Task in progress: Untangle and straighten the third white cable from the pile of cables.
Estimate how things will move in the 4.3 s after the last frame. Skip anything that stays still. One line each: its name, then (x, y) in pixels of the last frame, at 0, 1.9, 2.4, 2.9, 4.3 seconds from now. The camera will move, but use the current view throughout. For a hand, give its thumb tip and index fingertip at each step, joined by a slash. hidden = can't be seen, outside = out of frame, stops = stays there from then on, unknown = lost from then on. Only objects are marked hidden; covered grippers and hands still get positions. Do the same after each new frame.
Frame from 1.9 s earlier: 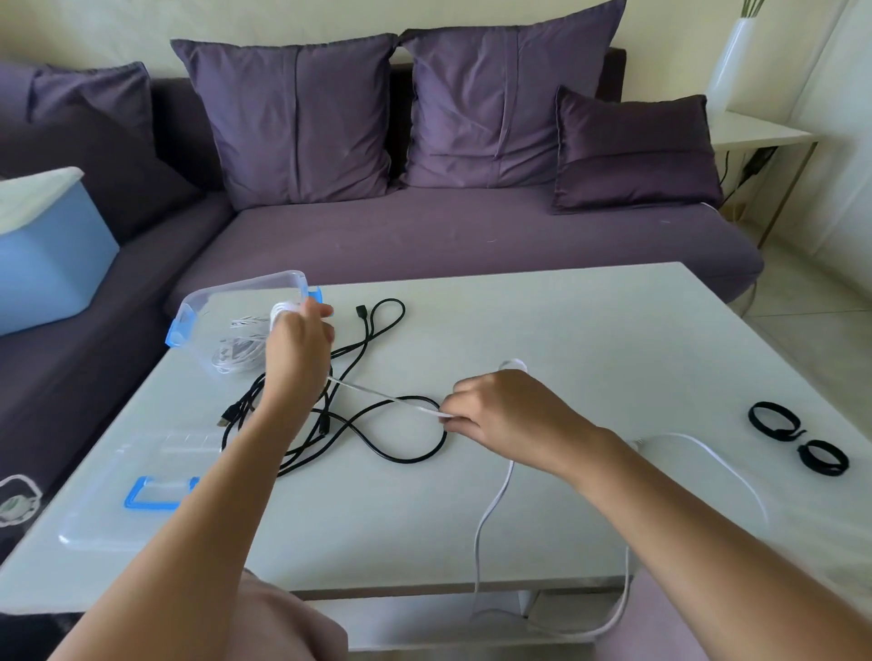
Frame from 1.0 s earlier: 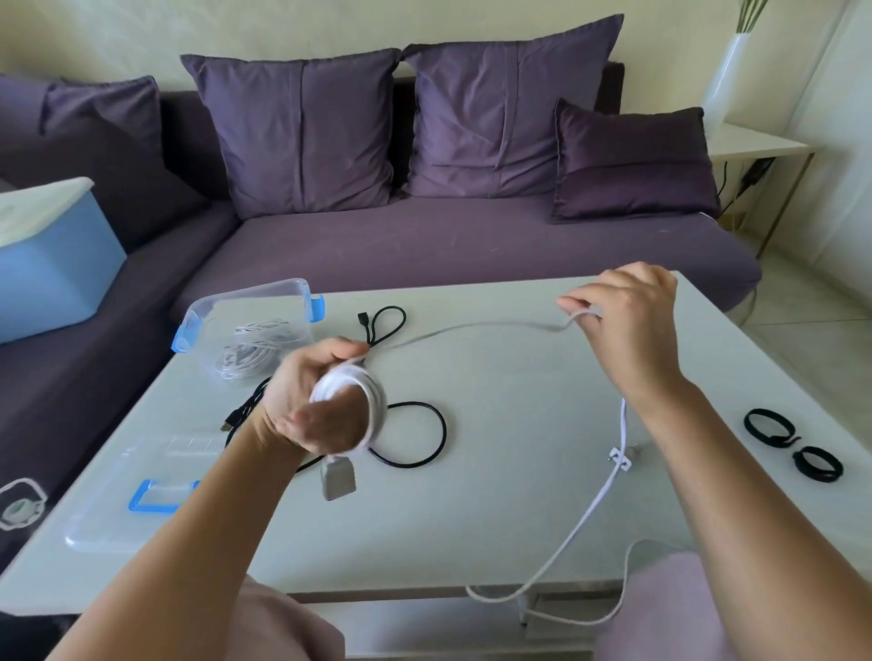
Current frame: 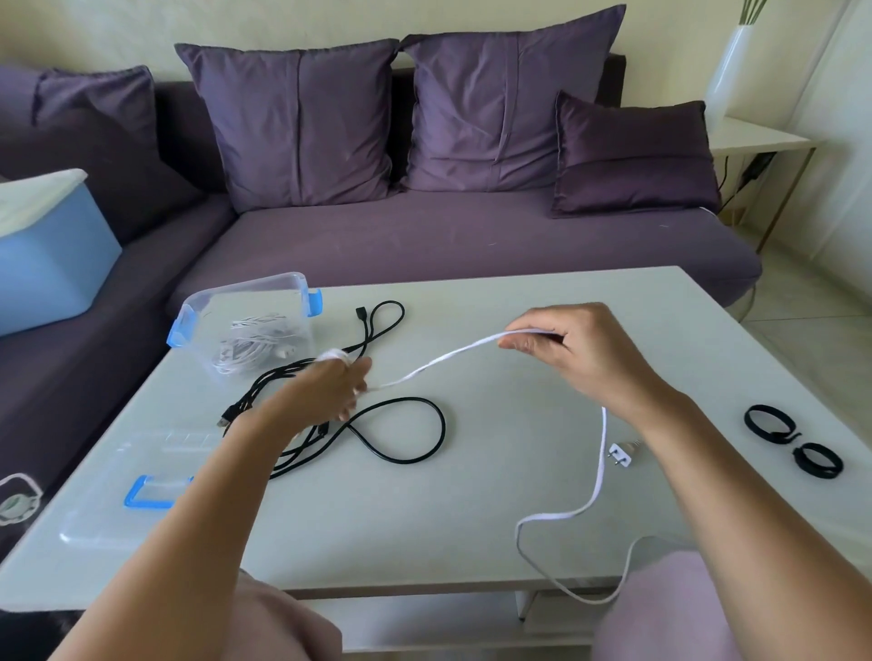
white power cable: (357, 373) (357, 416) (308, 343) (271, 346) (324, 352)
left hand: (368, 367)/(359, 411) (397, 395)/(369, 467) unknown
right hand: (506, 335)/(511, 341) (606, 269)/(594, 269) (582, 282)/(569, 285) (482, 338)/(480, 345) (520, 315)/(513, 315)

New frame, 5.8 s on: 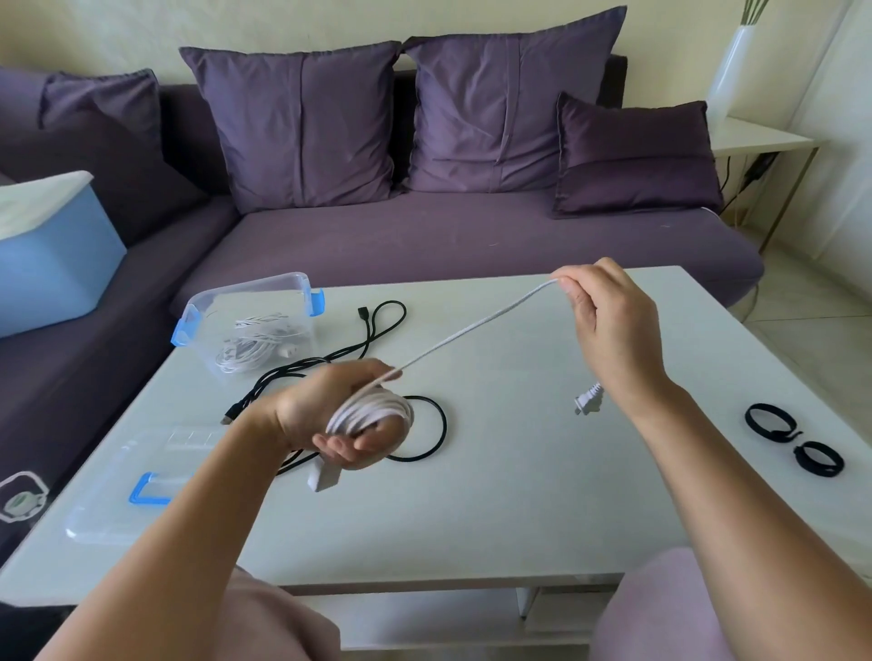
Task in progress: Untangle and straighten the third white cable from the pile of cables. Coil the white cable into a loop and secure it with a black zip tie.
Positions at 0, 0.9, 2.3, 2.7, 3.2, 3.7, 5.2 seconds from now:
white power cable: (368, 412) (312, 349) (385, 365) (413, 426) (435, 433) (518, 377) (583, 439)
black cable tie strap: (773, 423) (773, 423) (773, 423) (773, 423) (773, 423) (773, 423) (652, 408)
left hand: (408, 375)/(371, 435) (276, 309)/(319, 307) (375, 321)/(402, 327) (427, 404)/(432, 429) (474, 413)/(460, 439) (525, 347)/(532, 377) (585, 391)/(577, 432)
right hand: (569, 276)/(558, 277) (466, 350)/(473, 356) (437, 414)/(432, 403) (408, 415)/(433, 400) (419, 369)/(436, 374) (538, 318)/(541, 333) (656, 412)/(652, 415)

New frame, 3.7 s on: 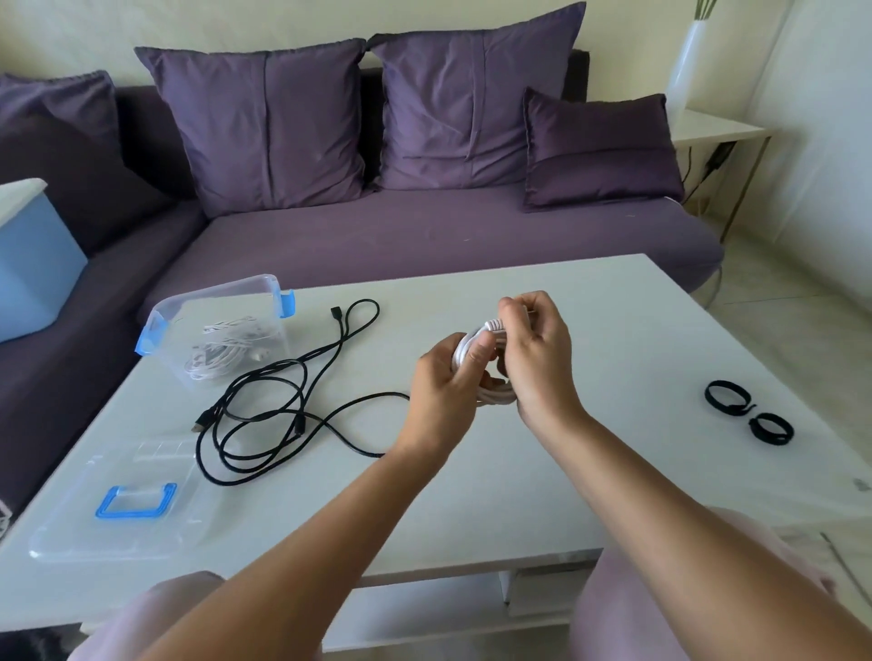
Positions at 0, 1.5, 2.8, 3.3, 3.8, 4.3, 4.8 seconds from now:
white power cable: (485, 365) (552, 423) (496, 494) (499, 475) (493, 456) (498, 472) (496, 477)
black cable tie strap: (729, 398) (626, 388) (520, 419) (515, 396) (496, 405) (509, 416) (508, 409)
left hand: (490, 336)/(498, 364) (553, 376)/(546, 416) (537, 448)/(481, 464) (526, 425)/(491, 452) (518, 417)/(500, 431) (527, 433)/(515, 445) (520, 425)/(503, 444)
right hand: (503, 307)/(507, 322) (618, 392)/(614, 396) (510, 432)/(516, 422) (520, 354)/(511, 402) (502, 433)/(491, 443) (511, 469)/(505, 472) (507, 438)/(507, 448)

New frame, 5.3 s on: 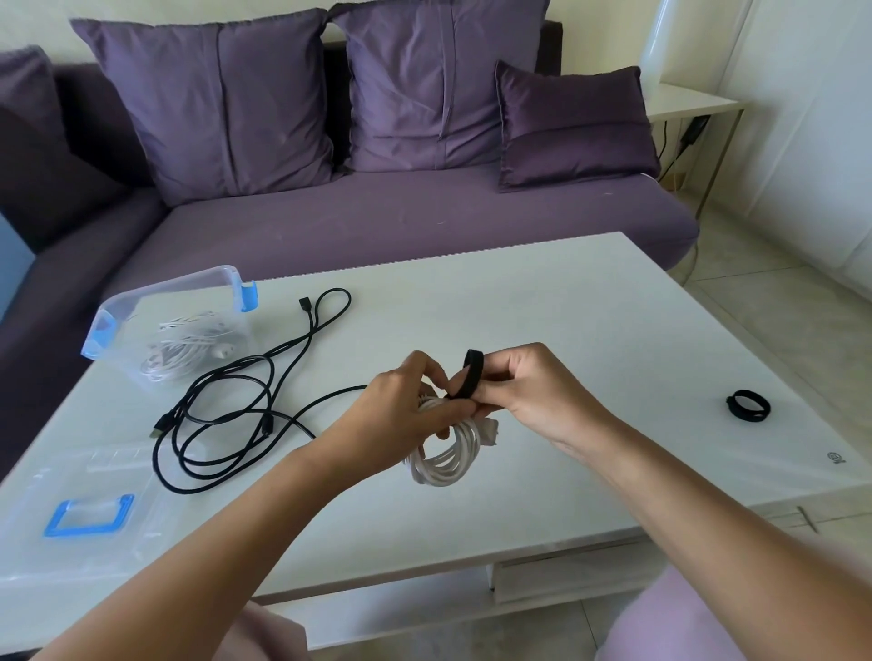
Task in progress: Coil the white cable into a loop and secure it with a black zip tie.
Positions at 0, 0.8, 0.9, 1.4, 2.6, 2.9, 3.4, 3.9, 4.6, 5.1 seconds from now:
white power cable: (444, 452) (462, 429) (463, 429) (468, 429) (455, 412) (454, 415) (431, 432) (408, 452) (417, 438) (423, 413)
black cable tie strap: (470, 375) (470, 347) (473, 347) (453, 358) (447, 343) (445, 370) (435, 389) (425, 410) (427, 426) (427, 406)
left hand: (473, 402)/(447, 396) (453, 371)/(473, 399) (455, 379)/(474, 404) (467, 390)/(473, 405) (444, 380)/(420, 380) (440, 383)/(423, 382) (420, 357)/(411, 380) (421, 358)/(405, 402) (412, 422)/(433, 395) (419, 393)/(441, 376)
right hand: (457, 387)/(447, 388) (453, 360)/(459, 364) (453, 362)/(462, 364) (469, 385)/(465, 383) (453, 364)/(459, 357) (450, 367)/(439, 356) (432, 372)/(442, 394) (402, 422)/(422, 421) (411, 427)/(405, 435) (437, 414)/(439, 379)

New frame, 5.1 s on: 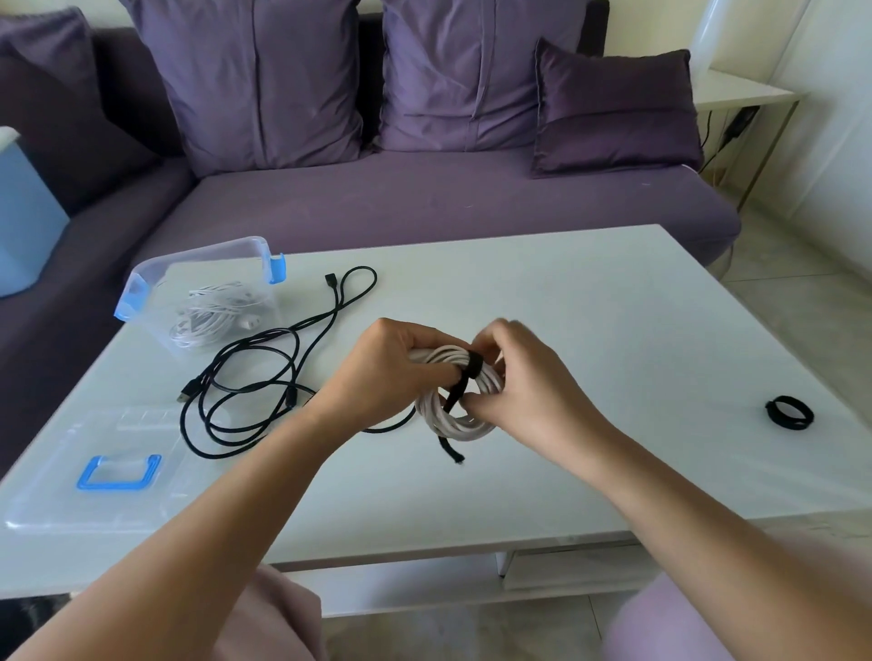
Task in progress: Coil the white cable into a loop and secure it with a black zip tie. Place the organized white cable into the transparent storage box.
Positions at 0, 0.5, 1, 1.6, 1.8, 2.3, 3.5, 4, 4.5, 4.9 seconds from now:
white power cable: (455, 395) (448, 394) (459, 382) (459, 380) (457, 381) (464, 398) (456, 383) (455, 386) (452, 381) (441, 384)
black cable tie strap: (459, 388) (450, 393) (472, 354) (468, 331) (464, 352) (467, 380) (464, 361) (462, 347) (450, 347) (448, 356)
left hand: (452, 374)/(477, 359) (447, 368)/(462, 374) (455, 363)/(476, 364) (452, 354)/(467, 350) (451, 355)/(467, 358) (463, 369)/(456, 363) (457, 354)/(480, 354) (456, 353)/(454, 375) (450, 351)/(447, 373) (443, 347)/(435, 373)
right hand: (468, 397)/(472, 362) (459, 365)/(457, 372) (486, 335)/(479, 339) (471, 328)/(494, 325) (470, 330)/(464, 333) (467, 355)/(463, 350) (472, 373)/(476, 373) (462, 357)/(475, 353) (460, 342)/(455, 326) (453, 342)/(446, 351)

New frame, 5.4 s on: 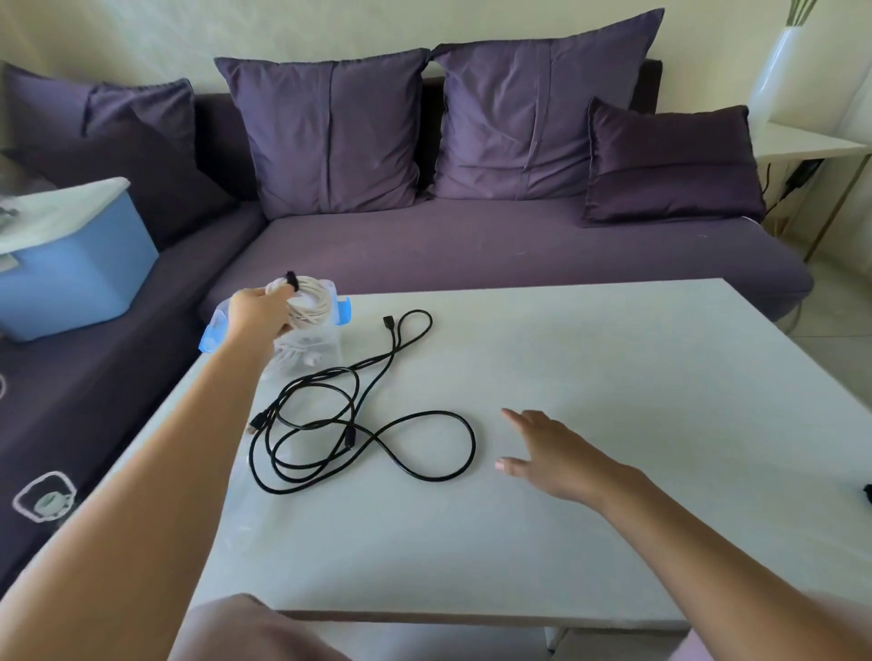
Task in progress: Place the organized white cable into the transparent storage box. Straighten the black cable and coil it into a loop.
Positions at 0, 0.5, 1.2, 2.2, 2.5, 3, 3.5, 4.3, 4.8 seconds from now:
white power cable: (302, 303) (290, 324) stops
black cable tie strap: (292, 281) (288, 308) (293, 316) stops
black cable: (352, 416) (352, 416) (412, 409) (487, 370) (480, 383) (458, 396) (418, 384) (485, 401) (520, 384)
left hand: (292, 281)/(296, 298) (268, 307)/(274, 314) (419, 467)/(424, 414) (375, 374)/(367, 382) (388, 392)/(364, 389) (392, 314)/(366, 329) (327, 322)/(310, 342) (411, 341)/(401, 346) (332, 352)/(348, 317)
right hand: (493, 458)/(500, 401) (438, 480)/(423, 449) (577, 395)/(633, 406) (700, 248)/(678, 268) (694, 312)/(694, 299) (469, 380)/(488, 354) (487, 299)/(480, 315) (432, 378)/(436, 371) (613, 274)/(601, 289)

